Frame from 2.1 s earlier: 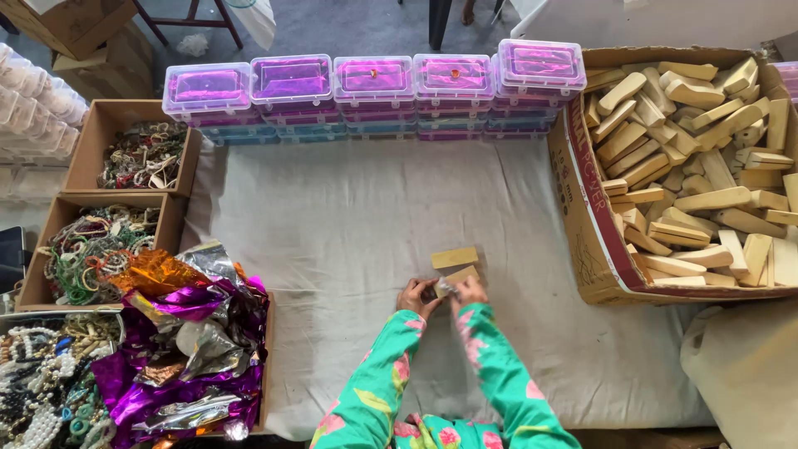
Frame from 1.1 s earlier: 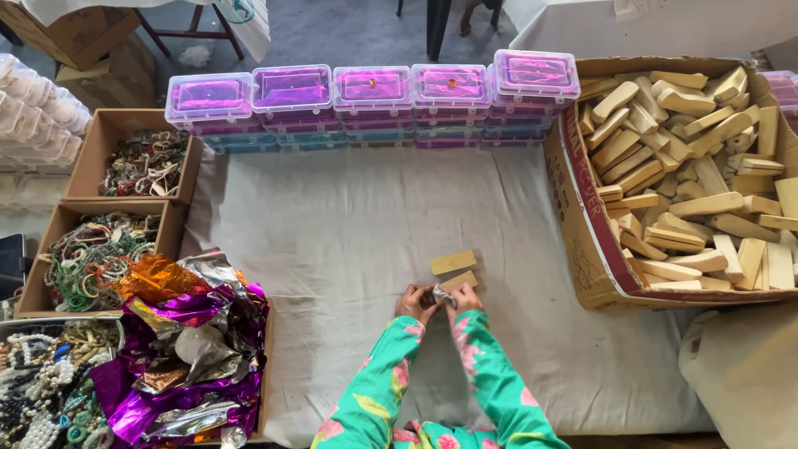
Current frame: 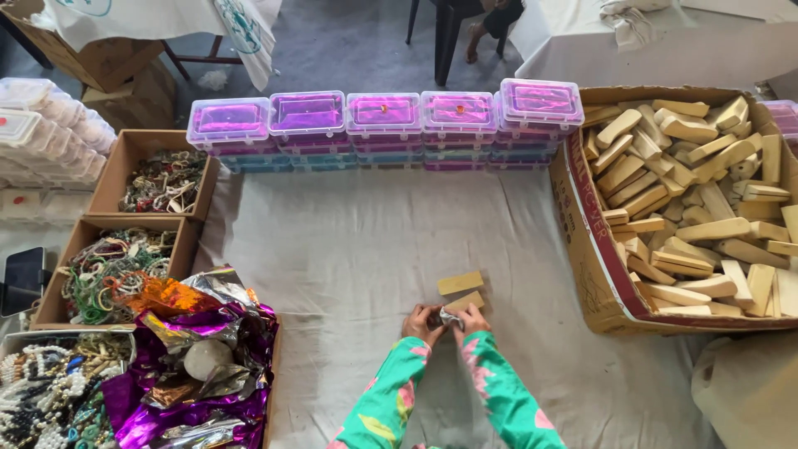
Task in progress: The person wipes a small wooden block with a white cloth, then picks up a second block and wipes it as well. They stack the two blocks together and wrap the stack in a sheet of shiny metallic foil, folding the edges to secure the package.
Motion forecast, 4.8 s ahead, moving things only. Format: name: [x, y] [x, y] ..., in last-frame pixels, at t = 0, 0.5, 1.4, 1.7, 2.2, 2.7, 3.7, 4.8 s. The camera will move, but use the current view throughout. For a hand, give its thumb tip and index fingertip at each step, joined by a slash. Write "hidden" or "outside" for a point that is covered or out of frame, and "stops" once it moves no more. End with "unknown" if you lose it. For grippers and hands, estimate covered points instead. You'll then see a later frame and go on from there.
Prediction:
small white cloth: [449, 317] [449, 316] [461, 306] [468, 314] [466, 311] [471, 309] [473, 302] [491, 293]
right hand: [451, 321]/[447, 307] [455, 322]/[448, 309] [467, 313]/[465, 301] [468, 320]/[465, 305] [467, 317]/[460, 305] [478, 309]/[471, 300] [475, 300]/[472, 293] [494, 299]/[492, 288]

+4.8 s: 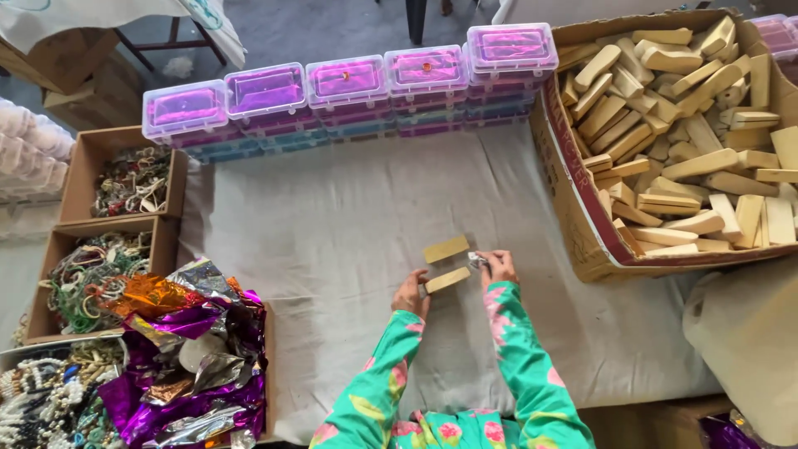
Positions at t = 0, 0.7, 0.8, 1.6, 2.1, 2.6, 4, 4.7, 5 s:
small white cloth: [476, 259] [433, 289] [439, 285] [431, 291] [432, 291] [432, 291] [468, 272] [440, 291] [467, 274]
left hand: [429, 295]/[424, 271] [433, 297]/[419, 274] [433, 297]/[419, 273] [430, 298]/[418, 273] [431, 297]/[419, 273] [429, 297]/[420, 272] [434, 294]/[432, 277] [433, 290]/[433, 276] [440, 296]/[439, 282]
right hand: [480, 266]/[477, 254] [446, 292]/[437, 281] [451, 289]/[441, 279] [444, 293]/[436, 285] [448, 291]/[440, 283] [440, 292]/[434, 284] [470, 274]/[467, 266] [447, 291]/[440, 281] [472, 275]/[467, 266]

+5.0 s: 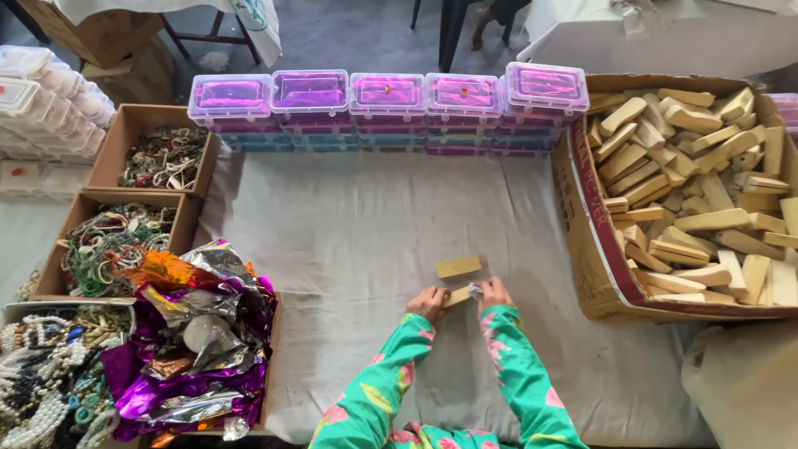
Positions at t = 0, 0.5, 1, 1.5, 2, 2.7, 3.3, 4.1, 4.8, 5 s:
small white cloth: [475, 291] [458, 309] [441, 307] [446, 308] [448, 306] [483, 294] [475, 299] [447, 314] [476, 298] [450, 308]
left hand: [445, 308]/[448, 295] [446, 325]/[443, 303] [447, 318]/[442, 299] stops
right hand: [480, 292]/[476, 283] [461, 312]/[457, 299] [452, 308]/[444, 298] [456, 311]/[448, 298] [458, 312]/[451, 297] [483, 295]/[479, 285] [476, 301]/[471, 289] [455, 315]/[449, 303] [476, 301]/[473, 288] [461, 311]/[454, 298]

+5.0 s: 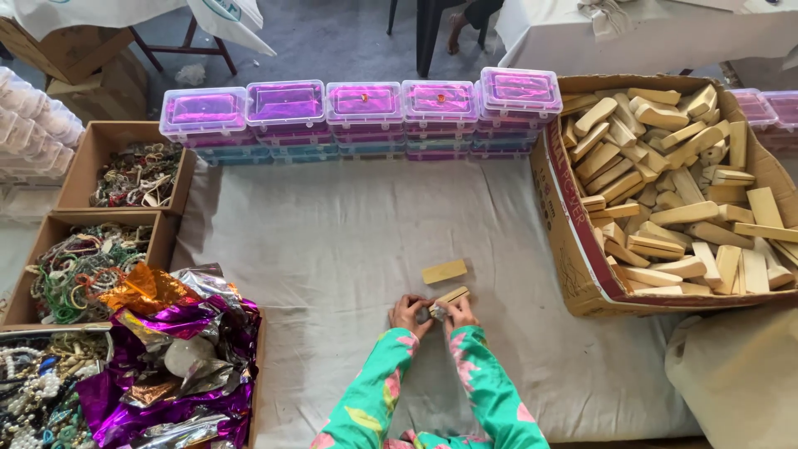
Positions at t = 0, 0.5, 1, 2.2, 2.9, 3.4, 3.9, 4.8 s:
small white cloth: [436, 311] [439, 308] [436, 304] [454, 284] [443, 303] [452, 308] [480, 290] [456, 307]
left hand: [433, 321]/[431, 302] [434, 316]/[431, 299] [434, 313]/[430, 298] [426, 297]/[435, 305] [427, 296]/[434, 311] [428, 299]/[434, 311] [439, 310]/[433, 294] [435, 326]/[434, 305]
right hand: [447, 313]/[440, 300] [444, 312]/[437, 299] [445, 309]/[437, 295] [458, 289]/[452, 276] [444, 306]/[438, 292] [454, 319]/[446, 300] [480, 295]/[478, 281] [459, 313]/[453, 297]

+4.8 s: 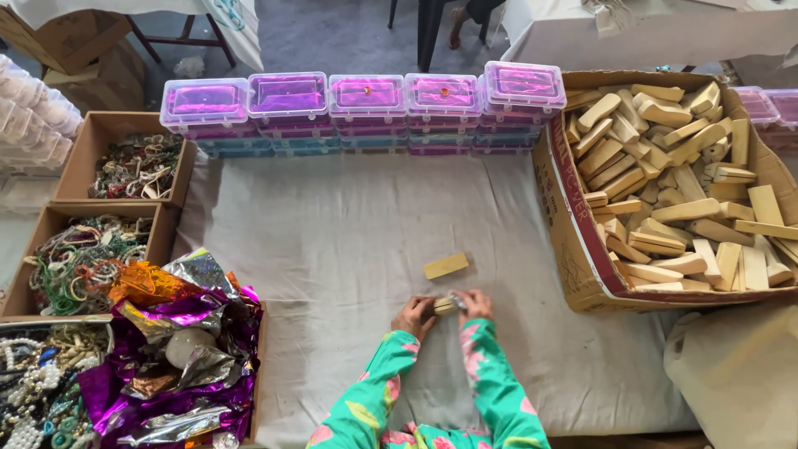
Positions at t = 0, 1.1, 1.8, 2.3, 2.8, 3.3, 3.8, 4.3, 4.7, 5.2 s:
small white cloth: [456, 301] [439, 296] [459, 289] [458, 291] [444, 299] [444, 293] [452, 291] stops
left hand: [436, 319]/[434, 299] [439, 311]/[425, 291] [437, 308]/[431, 296] [434, 304]/[433, 293] [432, 302]/[432, 295] [432, 303]/[433, 297] [425, 297]/[431, 301] stops
right hand: [460, 307]/[453, 291] [442, 315]/[430, 300] [460, 305]/[456, 284] [458, 312]/[455, 293] [448, 318]/[444, 295] [457, 315]/[448, 293] [461, 311]/[449, 292] stops

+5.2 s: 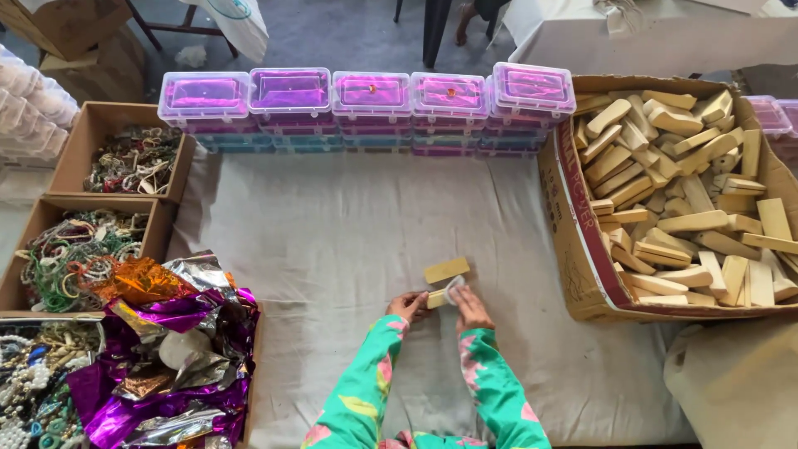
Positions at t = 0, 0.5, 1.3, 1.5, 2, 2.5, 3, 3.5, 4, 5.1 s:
small wooden block: [443, 297] [446, 300] [446, 299] [443, 302] [448, 296] [454, 296] [454, 305] [415, 289] [377, 264] [367, 263]
small wooden block: [446, 269] [446, 269] [446, 269] [446, 269] [446, 269] [446, 269] [446, 269] [446, 269] [446, 269] [447, 299]
small white cloth: [454, 289] [463, 291] [449, 294] [450, 294] [474, 292] [448, 301] [446, 309] [476, 307] [478, 305] [422, 301]
left hand: [424, 293]/[429, 296] [433, 301]/[433, 293] [433, 313]/[430, 297] [433, 316]/[430, 299] [425, 306]/[429, 299] [438, 320]/[433, 303] [443, 332]/[436, 305] [409, 311]/[396, 296] [378, 283]/[363, 258] [429, 316]/[423, 300]
right hand: [459, 308]/[447, 291] [465, 315]/[458, 292] [461, 314]/[450, 297] [461, 310]/[447, 296] [483, 304]/[473, 290] [458, 316]/[447, 299] [455, 324]/[443, 311] [480, 322]/[470, 305] [480, 322]/[472, 305] [439, 314]/[426, 301]

